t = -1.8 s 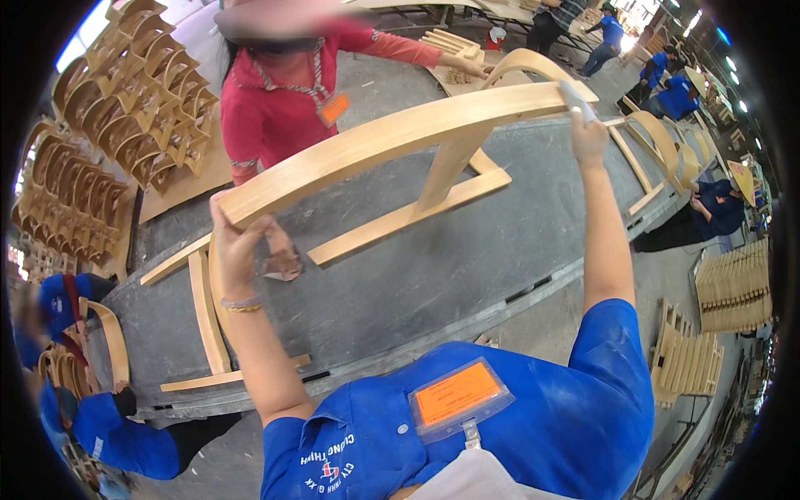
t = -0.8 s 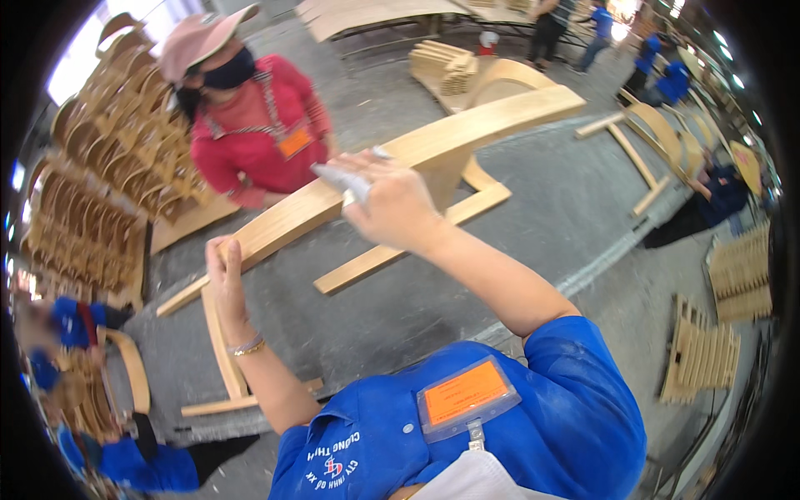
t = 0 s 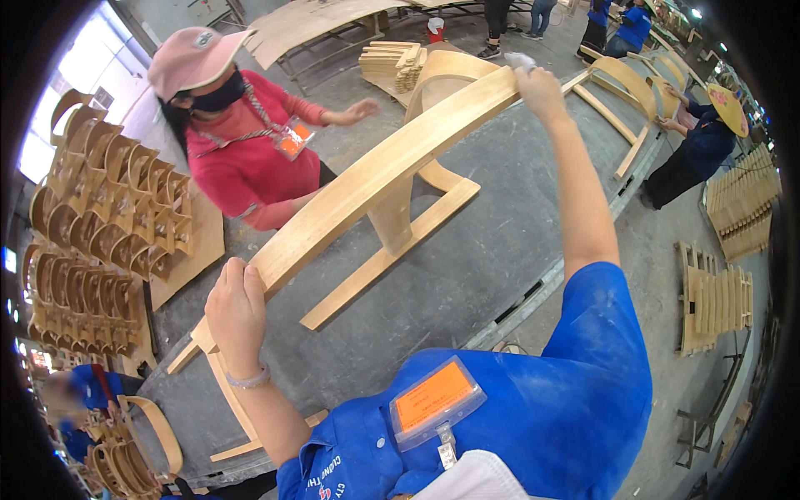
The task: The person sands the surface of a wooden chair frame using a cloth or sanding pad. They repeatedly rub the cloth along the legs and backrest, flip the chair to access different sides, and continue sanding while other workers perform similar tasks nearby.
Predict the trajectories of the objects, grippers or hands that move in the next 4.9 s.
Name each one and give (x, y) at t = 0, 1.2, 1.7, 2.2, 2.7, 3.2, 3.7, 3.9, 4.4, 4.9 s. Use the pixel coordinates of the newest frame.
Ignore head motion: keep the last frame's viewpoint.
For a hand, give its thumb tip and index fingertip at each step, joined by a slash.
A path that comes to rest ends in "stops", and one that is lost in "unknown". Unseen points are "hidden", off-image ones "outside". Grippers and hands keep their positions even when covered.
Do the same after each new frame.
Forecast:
wooden chair frame: (391, 212) (404, 216) (395, 236) (367, 282) (373, 274) (375, 265) (386, 261) (402, 247) (424, 219) (423, 207)
gray-white sanding pad: (521, 62) (322, 214) (457, 118) (335, 224) (253, 335) (235, 334) (276, 303) (245, 344) (537, 93) (484, 105)
left hand: (249, 265)/(246, 277) (267, 270)/(253, 281) (257, 331)/(227, 308) (261, 342)/(221, 320) (262, 343)/(201, 321) (266, 331)/(204, 321) (276, 344)/(209, 315) (265, 344)/(198, 324) (250, 302)/(249, 317) (265, 257)/(261, 271)
right hand: (512, 68)/(519, 62) (328, 225)/(307, 201) (446, 138)/(436, 103) (346, 243)/(311, 219) (280, 341)/(244, 329) (258, 348)/(219, 332) (284, 328)/(242, 309) (264, 355)/(225, 347) (531, 108)/(527, 83) (484, 126)/(477, 98)

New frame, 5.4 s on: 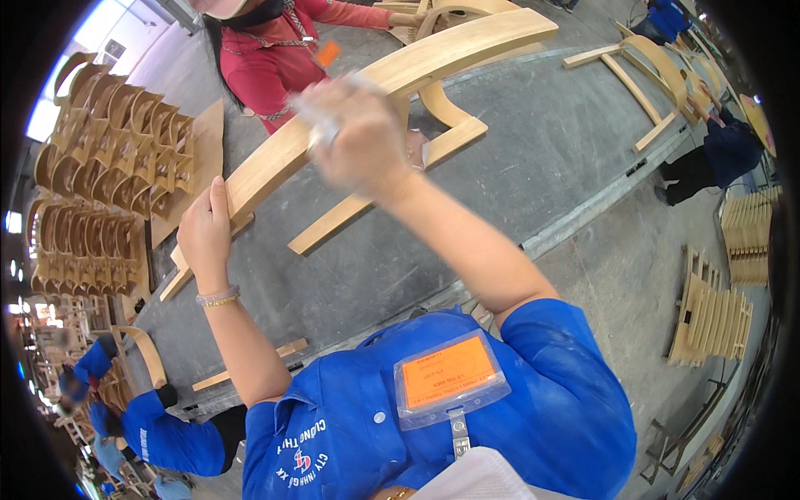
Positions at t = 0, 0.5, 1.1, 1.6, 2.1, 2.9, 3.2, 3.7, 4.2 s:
wooden chair frame: (398, 119) (392, 140) (389, 133) (342, 181) (352, 181) (409, 131) (408, 129) (381, 148) (410, 131)
gray-white sanding pad: (325, 112) (543, 13) (292, 146) (209, 245) (210, 253) (557, 19) (540, 16) (268, 176) (251, 191)
left hand: (216, 179)/(219, 202) (228, 185)/(231, 209) (190, 216)/(211, 230) (172, 251)/(205, 205) (178, 245)/(208, 206) (182, 232)/(191, 225) (187, 220)/(199, 214) (182, 231)/(218, 195) (202, 215)/(217, 201)
right hand: (339, 119)/(327, 85) (536, 22)/(535, 8) (305, 164)/(274, 130) (230, 255)/(195, 237) (224, 272)/(190, 252) (553, 26)/(557, 16) (535, 25)/(537, 14) (267, 200)/(250, 160) (262, 211)/(229, 177)

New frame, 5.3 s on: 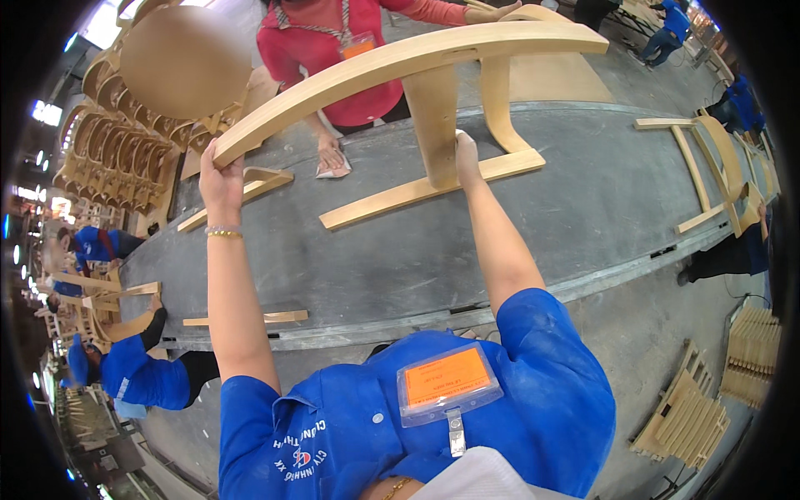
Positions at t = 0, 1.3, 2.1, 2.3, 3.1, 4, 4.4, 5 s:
wooden chair frame: (434, 125) (450, 192) (443, 190) (442, 191) (443, 191) (445, 190) (449, 185) (458, 190)
gray-white sanding pad: (460, 137) (476, 209) (603, 195) (547, 245) (594, 212) (586, 217) (481, 262) (475, 266)
left hand: (208, 145)/(215, 137) (380, 217)/(378, 207) (408, 295)/(415, 283) (405, 296)/(402, 286) (406, 297)/(401, 285) (408, 298)/(404, 286) (410, 297)/(407, 285) (403, 298)/(398, 286)
right hand: (457, 133)/(442, 129) (474, 186)/(472, 200) (587, 204)/(598, 181) (534, 249)/(548, 219) (570, 219)/(595, 195) (568, 220)/(590, 201) (478, 260)/(498, 230) (473, 267)/(484, 237)

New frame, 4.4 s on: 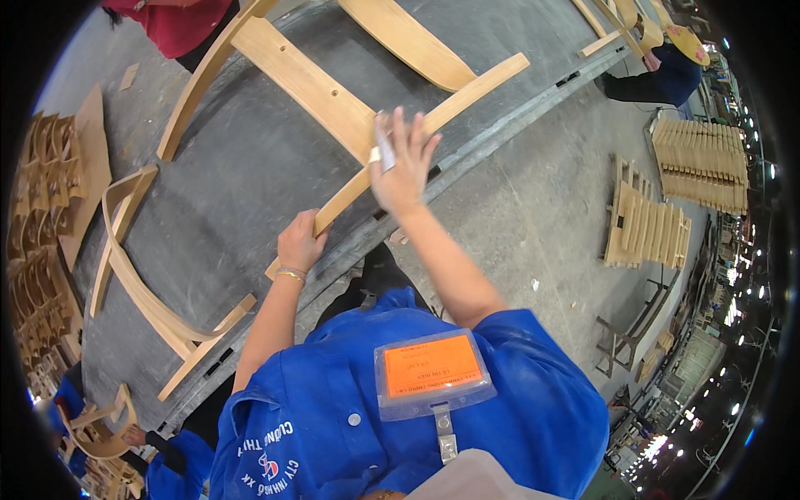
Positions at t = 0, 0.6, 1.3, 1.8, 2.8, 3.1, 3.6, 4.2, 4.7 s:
wooden chair frame: (312, 87) (322, 90) (336, 99) (331, 93) (315, 94) (315, 85) (338, 82) (347, 83) (342, 75)
gray-white sanding pad: (388, 147) (382, 155) (420, 125) (324, 227) (305, 249) (358, 200) (424, 145) (440, 140) (484, 107)
left hand: (329, 225)/(319, 213) (322, 230)/(310, 221) (292, 261)/(280, 255) (287, 276)/(281, 258) (256, 268)/(289, 255) (259, 262)/(291, 250) (294, 249)/(286, 243) (299, 222)/(299, 220) (307, 205)/(307, 204)
right hand: (382, 148)/(391, 106) (380, 158)/(379, 119) (400, 143)/(404, 109) (344, 229)/(306, 221) (312, 267)/(282, 261) (350, 223)/(319, 212) (413, 167)/(376, 156) (427, 159)/(403, 145) (472, 120)/(454, 85)

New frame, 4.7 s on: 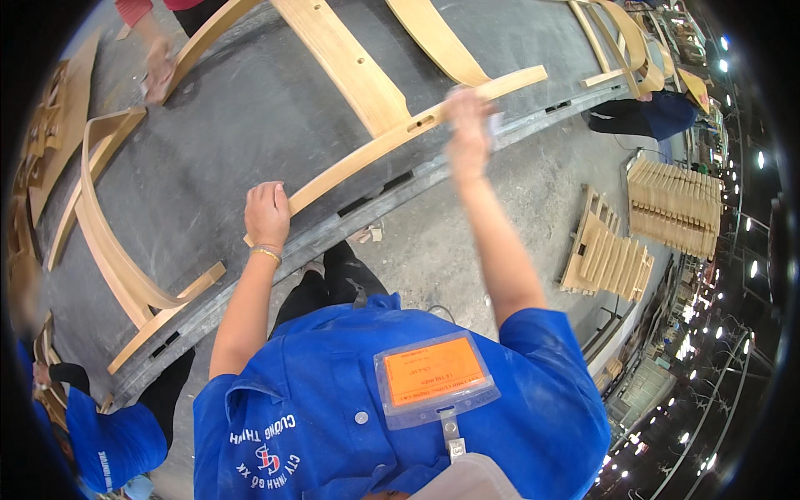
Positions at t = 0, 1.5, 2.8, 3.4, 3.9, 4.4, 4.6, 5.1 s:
wooden chair frame: (344, 60) (362, 61) (376, 58) (382, 62) (375, 58) (395, 58) (394, 61) (383, 45)
gray-white sanding pad: (476, 119) (413, 148) (412, 150) (458, 127) (551, 93) (420, 149) (343, 188) (323, 209)
left hand: (280, 187)/(280, 186) (281, 193)/(285, 195) (250, 221)/(260, 210) (307, 175)/(304, 172) (303, 180)/(305, 181) (300, 178)/(300, 171) (275, 200)/(275, 191) (273, 186)/(276, 178)
right hand: (461, 129)/(452, 92) (403, 157)/(387, 130) (391, 160)/(368, 136) (442, 134)/(424, 115) (536, 98)/(530, 68) (399, 160)/(393, 127) (322, 199)/(313, 171) (305, 236)/(290, 214)

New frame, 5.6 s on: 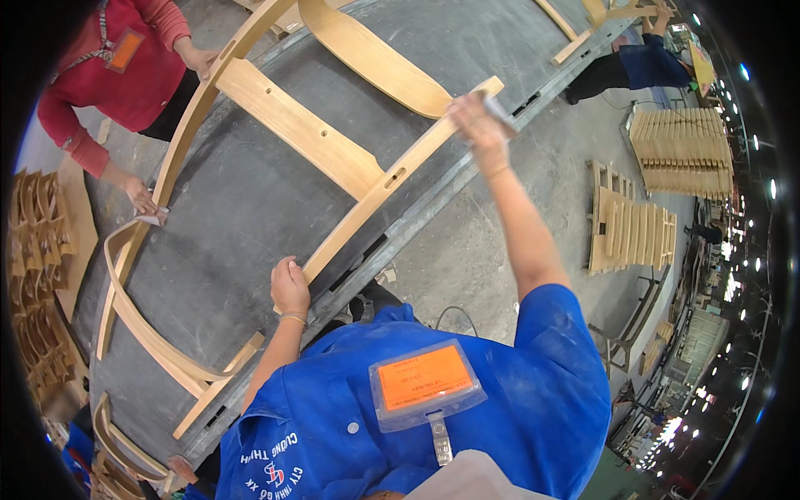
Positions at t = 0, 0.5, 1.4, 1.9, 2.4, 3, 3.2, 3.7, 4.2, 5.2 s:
wooden chair frame: (300, 129) (301, 127) (271, 82) (257, 70) (247, 69) (246, 61) (252, 58) (270, 34) (240, 65) (234, 74)
gray-white sanding pad: (492, 114) (496, 81) outside outside outside outside outside (217, 122) (180, 147) (198, 130)
left hand: (292, 264)/(294, 260) (320, 271)/(311, 258) (110, 179)/(107, 200) (96, 134)/(98, 171) (103, 132)/(102, 166) (107, 124)/(105, 155) (108, 122)/(107, 152) (126, 105)/(128, 76) (143, 106)/(152, 81) (162, 92)/(152, 89)
right hand: (467, 126)/(450, 107) (494, 93)/(494, 82) outside outside outside outside outside (198, 62)/(208, 80) (156, 91)/(165, 125) (187, 63)/(176, 99)

